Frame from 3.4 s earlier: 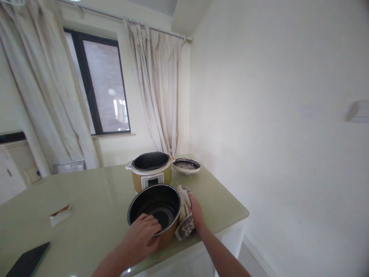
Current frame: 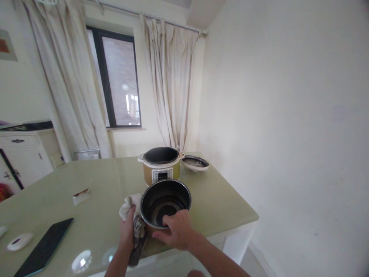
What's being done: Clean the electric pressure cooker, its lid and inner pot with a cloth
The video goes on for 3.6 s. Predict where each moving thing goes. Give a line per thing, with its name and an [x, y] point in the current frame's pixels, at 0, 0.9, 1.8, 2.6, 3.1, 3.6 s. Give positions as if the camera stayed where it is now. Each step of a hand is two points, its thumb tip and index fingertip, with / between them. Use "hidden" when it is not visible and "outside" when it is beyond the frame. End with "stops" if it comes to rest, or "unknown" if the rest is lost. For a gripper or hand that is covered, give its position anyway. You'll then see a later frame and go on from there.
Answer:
copper-colored inner pot with black interior: [165, 207] [171, 202] stops
right hand: [152, 236]/[165, 226] [163, 226]/[172, 222] [142, 225]/[159, 220] [134, 222]/[151, 215] [158, 234]/[171, 221] [132, 232]/[153, 217]

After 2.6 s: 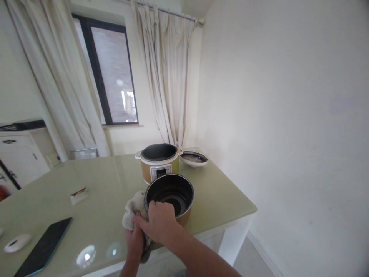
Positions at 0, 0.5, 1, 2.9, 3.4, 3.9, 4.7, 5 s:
white patterned cloth: [136, 217] [141, 217] [135, 217] hidden [137, 219] [136, 217] [140, 214] [144, 216]
right hand: [133, 219]/[151, 212] [158, 230]/[170, 217] [131, 229]/[152, 213] [131, 233]/[153, 217] [152, 243]/[166, 222] [131, 237]/[150, 217] [136, 240]/[156, 218] [163, 234]/[175, 223]

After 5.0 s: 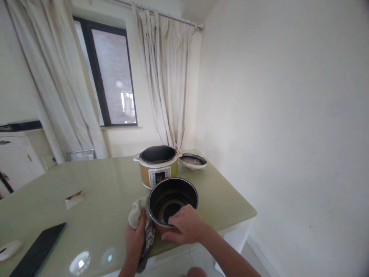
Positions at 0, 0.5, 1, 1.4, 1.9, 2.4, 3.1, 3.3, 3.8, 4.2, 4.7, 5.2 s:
copper-colored inner pot with black interior: [173, 205] [169, 205] [171, 204] [175, 209] [179, 208] [173, 206] [176, 216] [174, 210] [180, 214] [182, 213] [178, 209] [197, 196]
white patterned cloth: [142, 222] [137, 221] [141, 221] [144, 220] [156, 197] [163, 211] [172, 230] [179, 229] [178, 226] [179, 223] [177, 216] [140, 215]
right hand: [162, 241]/[174, 229] [147, 234]/[160, 224] [133, 232]/[148, 220] [173, 239]/[187, 227] [176, 235]/[184, 222] [176, 239]/[187, 222] [185, 220]/[190, 218] [180, 228]/[185, 218] [187, 234]/[184, 209] [193, 224]/[188, 205] [192, 213]/[190, 207] [196, 209]/[205, 205]

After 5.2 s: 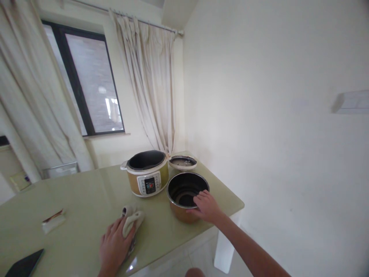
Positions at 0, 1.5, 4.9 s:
copper-colored inner pot with black interior: [188, 196] [191, 184] [191, 184]
white patterned cloth: [131, 224] [164, 220] [135, 202]
gold and white electric pressure cooker: [148, 173] [147, 178] [135, 209]
left hand: [130, 220]/[128, 218] [155, 178]/[152, 171] [118, 173]/[120, 178]
right hand: [187, 209]/[196, 203] [164, 220]/[168, 203] [123, 204]/[125, 203]

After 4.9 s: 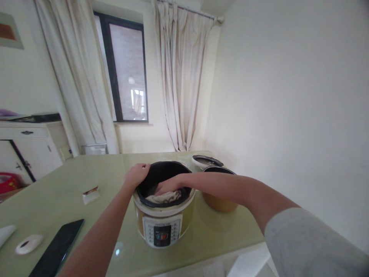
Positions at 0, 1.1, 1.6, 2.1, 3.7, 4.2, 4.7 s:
white patterned cloth: [164, 197] [174, 188] [163, 196] [173, 184] [165, 174] [169, 186] [177, 189]
right hand: [153, 197]/[154, 195] [172, 190]/[171, 184] [147, 194]/[147, 200] [167, 186]/[169, 188] [164, 183]/[165, 188] [176, 193]/[170, 185] [168, 202]/[160, 185]

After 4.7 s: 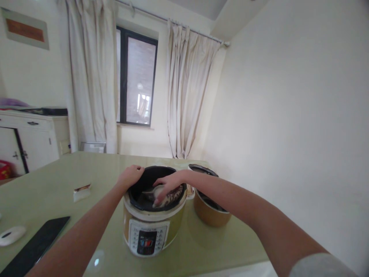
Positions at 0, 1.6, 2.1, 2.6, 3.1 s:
white patterned cloth: [168, 195] hidden [161, 199] [160, 199] [145, 195]

